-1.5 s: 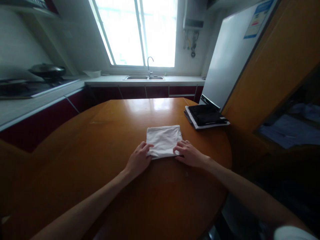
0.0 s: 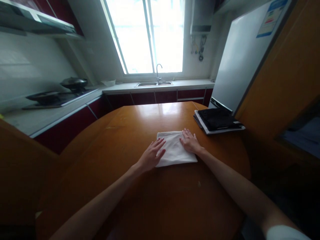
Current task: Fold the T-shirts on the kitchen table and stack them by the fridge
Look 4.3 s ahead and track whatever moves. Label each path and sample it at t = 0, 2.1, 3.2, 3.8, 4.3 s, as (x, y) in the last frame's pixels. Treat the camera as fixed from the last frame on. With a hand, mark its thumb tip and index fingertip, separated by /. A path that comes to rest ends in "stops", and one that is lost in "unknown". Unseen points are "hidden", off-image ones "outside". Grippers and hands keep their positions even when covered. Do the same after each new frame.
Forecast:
white T-shirt: (174, 149) (174, 150) (219, 106) (216, 102) (219, 112)
left hand: (166, 150)/(168, 140) (169, 133)/(170, 133) (164, 133)/(166, 131) (165, 133)/(166, 132) (166, 134)/(167, 133)
right hand: (180, 137)/(182, 131) (183, 138)/(184, 140) (222, 90)/(220, 94) (217, 87)/(214, 91) (224, 103)/(222, 105)

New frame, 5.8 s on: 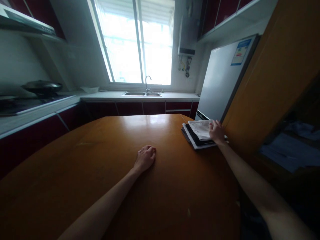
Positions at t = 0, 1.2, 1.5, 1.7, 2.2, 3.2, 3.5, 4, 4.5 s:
left hand: (154, 152)/(155, 150) (148, 153)/(146, 146) unknown

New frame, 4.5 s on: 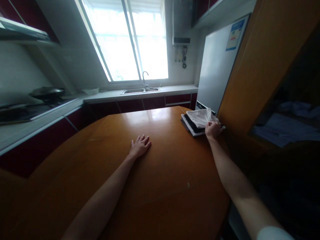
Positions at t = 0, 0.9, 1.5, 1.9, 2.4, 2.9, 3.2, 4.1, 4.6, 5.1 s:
white T-shirt: (202, 118) (167, 151) (158, 173) (131, 138) (123, 162) (124, 156) (111, 168) (112, 168) (107, 156) (69, 95)
left hand: (151, 141)/(148, 136) (150, 137)/(151, 136) (150, 156)/(151, 153) (124, 120)/(126, 121) (111, 157)/(110, 157) (112, 147)/(117, 146) (72, 164)/(69, 164) (94, 174)/(97, 168) (87, 121)/(84, 126) (39, 84)/(44, 88)
right hand: (210, 124)/(208, 123) (169, 143)/(165, 142) (156, 169)/(155, 171) (166, 141)/(166, 145) (162, 145)/(163, 149) (162, 149)/(162, 153) (162, 149)/(162, 153) (161, 152)/(163, 157) stops

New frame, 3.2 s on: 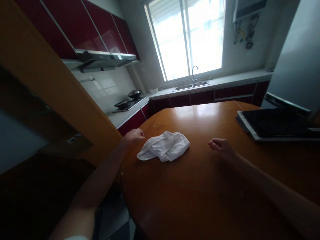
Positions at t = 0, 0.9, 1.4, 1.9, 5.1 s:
white T-shirt: (166, 147) (166, 148) (163, 138) (146, 92) (153, 128)
left hand: (147, 137)/(145, 137) (157, 148)/(158, 144) (154, 110)/(152, 113) (135, 87)/(137, 88) unknown
right hand: (209, 143)/(209, 147) (208, 146)/(209, 151) (208, 147)/(210, 153) (208, 148)/(209, 153) (268, 126)/(267, 123)

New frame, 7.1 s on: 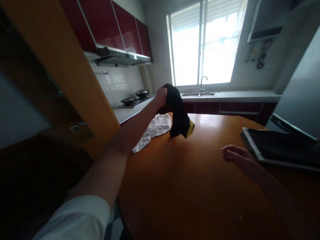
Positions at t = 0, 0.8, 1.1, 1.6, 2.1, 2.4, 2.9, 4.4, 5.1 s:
black T-shirt with yellow print: (178, 113) (156, 126) stops
plain charcoal T-shirt: (285, 147) (285, 147) (287, 145) (270, 150) (198, 170) (198, 169) (173, 124) hidden (157, 125)
left hand: (175, 94)/(178, 96) (151, 135)/(148, 134) (155, 134)/(152, 134) (164, 133)/(165, 129) (191, 155)/(194, 147) (187, 156)/(188, 155) (168, 106)/(169, 107) unknown
right hand: (227, 152)/(223, 152) (236, 144)/(233, 145) (255, 146)/(262, 144) (233, 143)/(233, 145) (213, 158)/(211, 154) (212, 156)/(211, 158) (219, 149)/(217, 152) (218, 152)/(215, 153) (263, 148)/(262, 148)

